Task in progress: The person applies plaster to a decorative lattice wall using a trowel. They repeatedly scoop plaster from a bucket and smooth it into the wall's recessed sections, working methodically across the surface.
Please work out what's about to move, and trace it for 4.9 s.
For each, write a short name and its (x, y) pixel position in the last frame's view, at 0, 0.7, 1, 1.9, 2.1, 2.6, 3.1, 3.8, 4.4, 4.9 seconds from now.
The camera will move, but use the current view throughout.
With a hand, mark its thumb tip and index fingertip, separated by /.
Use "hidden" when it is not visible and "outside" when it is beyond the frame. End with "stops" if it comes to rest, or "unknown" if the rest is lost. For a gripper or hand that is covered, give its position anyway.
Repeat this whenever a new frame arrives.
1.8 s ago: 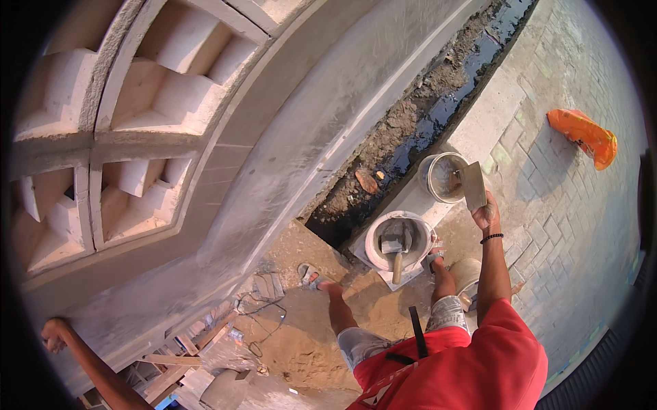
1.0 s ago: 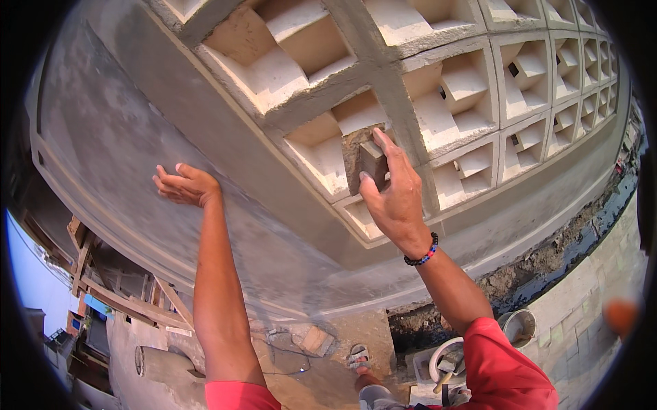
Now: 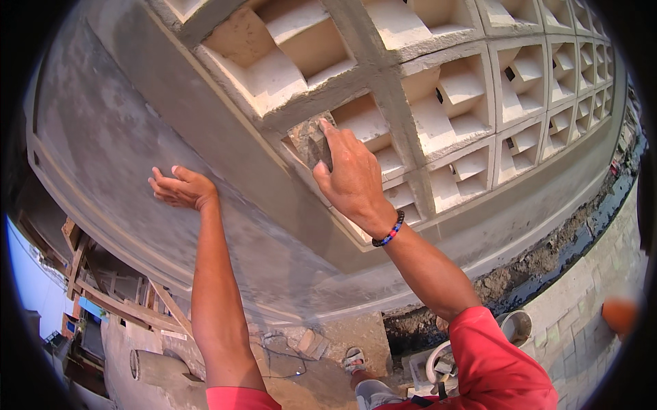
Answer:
small rectangular plastering trowel: (314, 141) (317, 124) (343, 99) (357, 93) (414, 86) (387, 65) (421, 72) (328, 96) (304, 102) (301, 107)
left hand: (174, 167)/(153, 169) (180, 165)/(157, 166) (179, 164)/(157, 167) (181, 161)/(157, 165) (184, 158)/(159, 162) stops
right hand: (328, 161)/(332, 116) (334, 143)/(330, 99) (354, 119)/(349, 73) (389, 97)/(347, 84) (444, 96)/(406, 69) (402, 74)/(363, 48) (435, 90)/(398, 72) (358, 104)/(311, 99) (344, 105)/(299, 107) (334, 107)/(292, 115)

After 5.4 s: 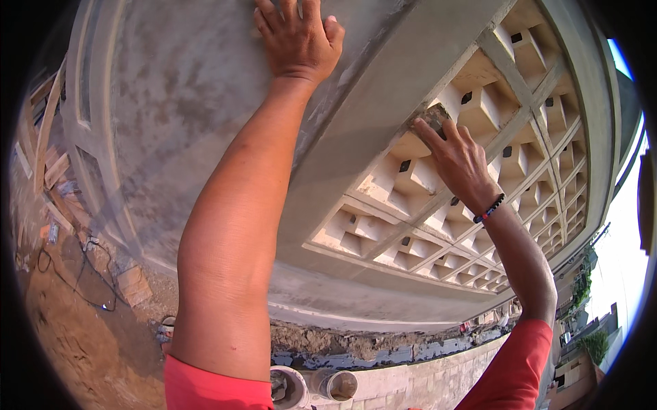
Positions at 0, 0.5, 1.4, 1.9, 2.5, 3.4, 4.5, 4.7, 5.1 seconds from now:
small rectangular plastering trowel: (432, 123) (432, 122) (445, 132) (461, 144) (467, 174) (437, 208) (409, 135) (399, 148) (396, 205)
left hand: (327, 21)/outside (329, 19)/outside (324, 19)/outside (320, 17)/outside (315, 19)/outside (295, 15)/outside (309, 20)/outside (304, 18)/outside (307, 23)/outside
right hand: (444, 150)/(420, 120) (447, 151)/(422, 122) (452, 151)/(435, 126) (468, 162)/(454, 133) (468, 193)/(457, 170) (433, 222)/(443, 197) (396, 150)/(410, 121) (392, 165)/(402, 134) (391, 223)/(398, 193)

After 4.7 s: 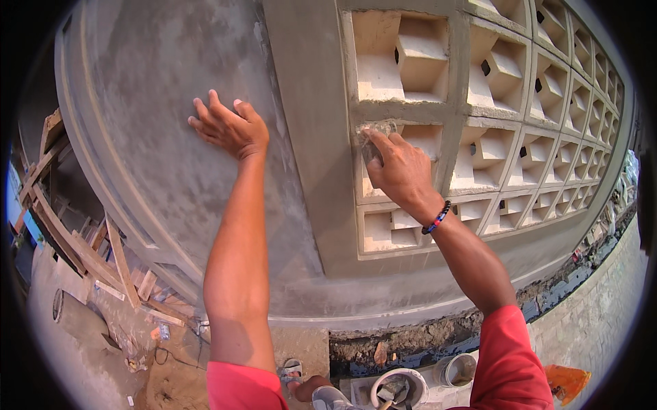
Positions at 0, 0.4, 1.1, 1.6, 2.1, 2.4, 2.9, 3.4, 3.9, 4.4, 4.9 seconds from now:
small rectangular plastering trowel: (377, 142) (409, 191) outside outside (437, 395) outside outside outside outside outside outside
left hand: (238, 101)/(210, 91) (243, 101)/(216, 90) (244, 149)/(227, 131) outside outside outside/(295, 409) (306, 356)/(296, 339) (390, 128)/(362, 85) (405, 137)/(385, 92) (418, 133)/(407, 95) (469, 152)/(464, 130)
right hand: (380, 161)/(371, 130) (412, 210)/(405, 180) outside outside/(460, 409) (441, 387)/(441, 384) outside outside (448, 409)/(450, 404) outside outside outside

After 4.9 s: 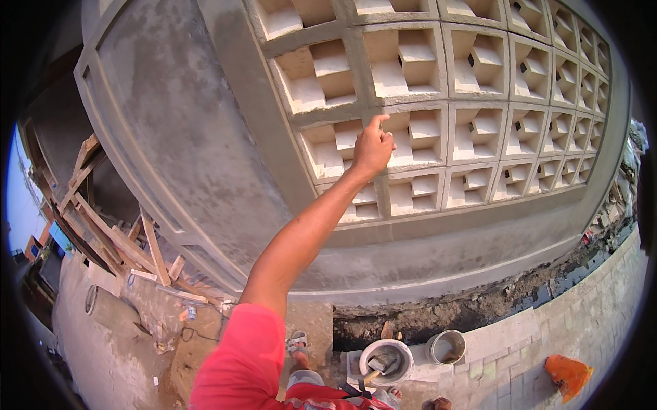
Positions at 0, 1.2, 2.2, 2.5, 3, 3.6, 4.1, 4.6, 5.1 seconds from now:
small rectangular plastering trowel: (429, 405) (443, 352) (387, 371) (387, 369) (389, 370) (377, 368) (391, 357) (390, 289) (331, 155)
left hand: (389, 135)/(388, 118) (217, 397)/(213, 395) (219, 397)/(214, 397) (211, 404)/(206, 404) (212, 406)/(207, 407) (212, 406)/(207, 407) (233, 397)/(230, 397) (251, 303)/(249, 294) (226, 121)/(215, 103)
right hand: (432, 397)/(431, 395) (446, 347)/(447, 348) (391, 373)/(391, 370) (392, 368)/(394, 365) (391, 369)/(392, 366) (379, 365)/(378, 363) (398, 360)/(392, 355) (396, 295)/(392, 280) (326, 163)/(338, 145)

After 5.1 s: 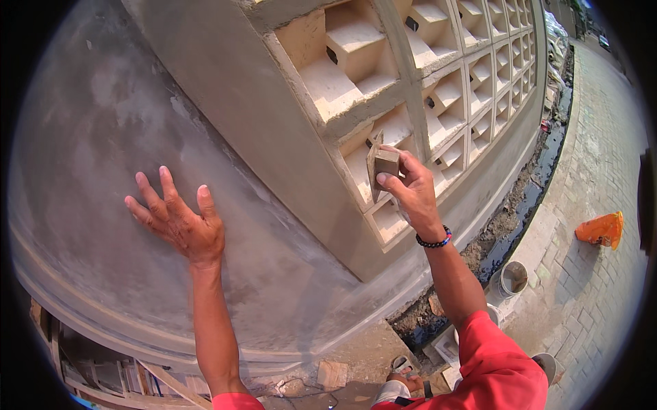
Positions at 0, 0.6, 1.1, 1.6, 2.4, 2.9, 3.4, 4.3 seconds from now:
small rectangular plastering trowel: (381, 166) (396, 140) (386, 97) (392, 130) (376, 132) (416, 125) (437, 104) (413, 137)
left hand: (194, 191)/(163, 168) (209, 194)/(181, 170) (214, 196)/(188, 171) (213, 193)/(185, 169) (207, 196)/(179, 171) stops
right hand: (382, 179)/(381, 151) (414, 146)/(386, 140) (405, 119)/(378, 125) (411, 138)/(378, 133) (398, 138)/(367, 128) (430, 132)/(408, 120) (447, 115)/(433, 93) (407, 130)/(407, 128)

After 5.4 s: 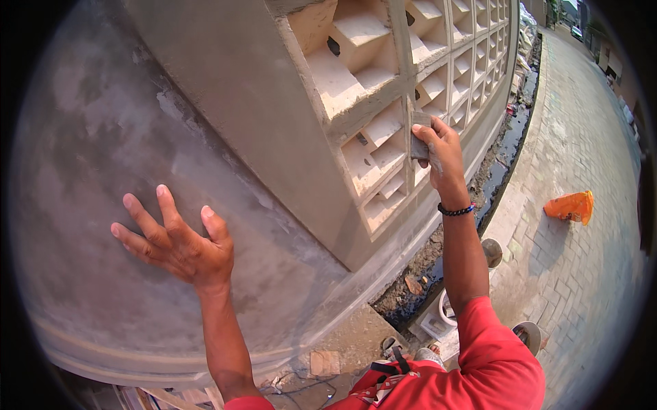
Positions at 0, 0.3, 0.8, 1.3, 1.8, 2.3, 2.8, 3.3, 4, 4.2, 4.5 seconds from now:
small rectangular plastering trowel: (418, 136) (388, 131) (383, 135) (383, 136) (373, 152) (376, 142) (377, 148) (385, 151) (396, 96) (394, 98) (381, 103)
right hand: (414, 129)/(410, 122) (387, 129)/(388, 116) (388, 124)/(385, 121) (383, 129)/(382, 126) (376, 144)/(378, 137) (377, 149)/(378, 123) (380, 142)/(382, 127) (389, 157)/(385, 130) (410, 106)/(386, 91) (413, 111)/(390, 92) (402, 109)/(379, 97)

